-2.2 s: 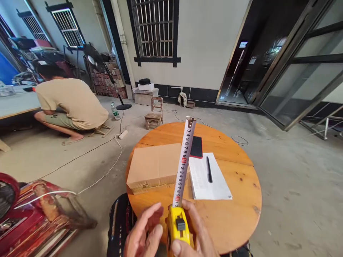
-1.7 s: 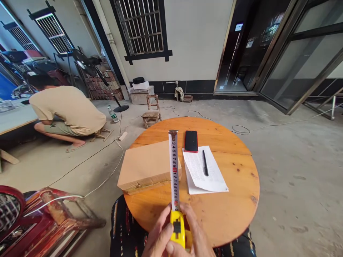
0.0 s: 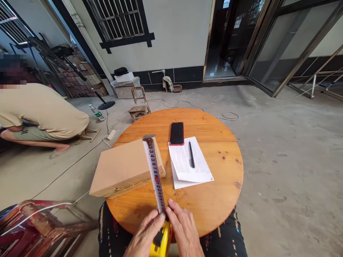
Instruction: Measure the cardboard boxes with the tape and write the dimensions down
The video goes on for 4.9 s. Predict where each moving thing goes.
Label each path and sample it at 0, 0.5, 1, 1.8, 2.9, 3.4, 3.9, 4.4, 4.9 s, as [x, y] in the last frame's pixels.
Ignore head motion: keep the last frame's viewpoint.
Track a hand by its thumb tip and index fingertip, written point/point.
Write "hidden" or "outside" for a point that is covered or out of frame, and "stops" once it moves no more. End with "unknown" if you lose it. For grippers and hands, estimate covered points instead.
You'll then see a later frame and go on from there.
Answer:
yellow tape measure: [160, 240] [156, 234] [166, 212] [163, 208] [162, 215] [159, 211] [155, 210] stops
black pen: [191, 154] [191, 154] [191, 154] [192, 157] [227, 156] [203, 183] [195, 179] [193, 180] [193, 181]
left hand: [164, 230]/[162, 217] [161, 206]/[165, 210] [171, 188]/[175, 191] [171, 184]/[174, 192] [172, 190]/[176, 197] [170, 188]/[173, 195] [166, 187]/[170, 196] stops
right hand: outside/[166, 210] [191, 197]/[192, 177] [183, 198]/[177, 188] [196, 159]/[193, 161] [219, 160]/[214, 158] [192, 182]/[189, 182] [181, 177]/[180, 181] stops

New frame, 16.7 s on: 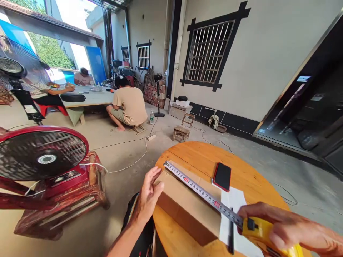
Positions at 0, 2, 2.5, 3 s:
brown cardboard box: [188, 203] [192, 191] stops
left hand: [162, 182]/[158, 169] [171, 195]/[171, 182] [171, 195]/[171, 183] [168, 196]/[161, 178]

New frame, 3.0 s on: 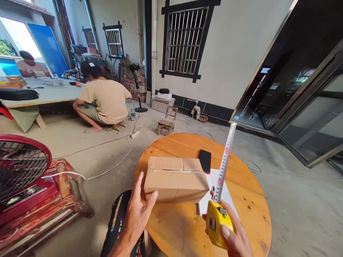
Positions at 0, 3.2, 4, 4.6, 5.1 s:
yellow tape measure: hidden [187, 231] [166, 157] stops
black pen: [213, 193] [213, 193] [213, 193] [216, 205] [227, 208]
brown cardboard box: [176, 181] [168, 167] stops
left hand: [152, 190]/[143, 174] [155, 195]/[154, 184] [152, 184]/[152, 171] [169, 207]/[173, 190] [200, 228]/[208, 226]

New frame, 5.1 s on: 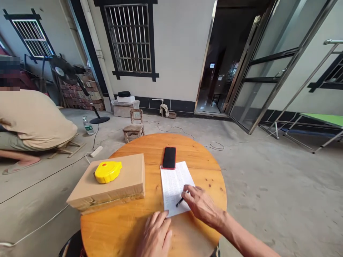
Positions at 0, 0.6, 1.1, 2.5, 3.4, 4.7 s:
black pen: [182, 198] [203, 196] [196, 201] [184, 203] [185, 203] [188, 202]
left hand: [164, 229]/[172, 222] [166, 227]/[171, 215] [164, 225]/[171, 218] [165, 221]/[171, 215] [165, 221]/[171, 212] [168, 221]/[173, 216]
right hand: [188, 198]/[183, 201] [201, 198]/[198, 198] [184, 197]/[184, 205] [174, 201]/[173, 206] [175, 200]/[174, 206] [178, 199]/[177, 205]

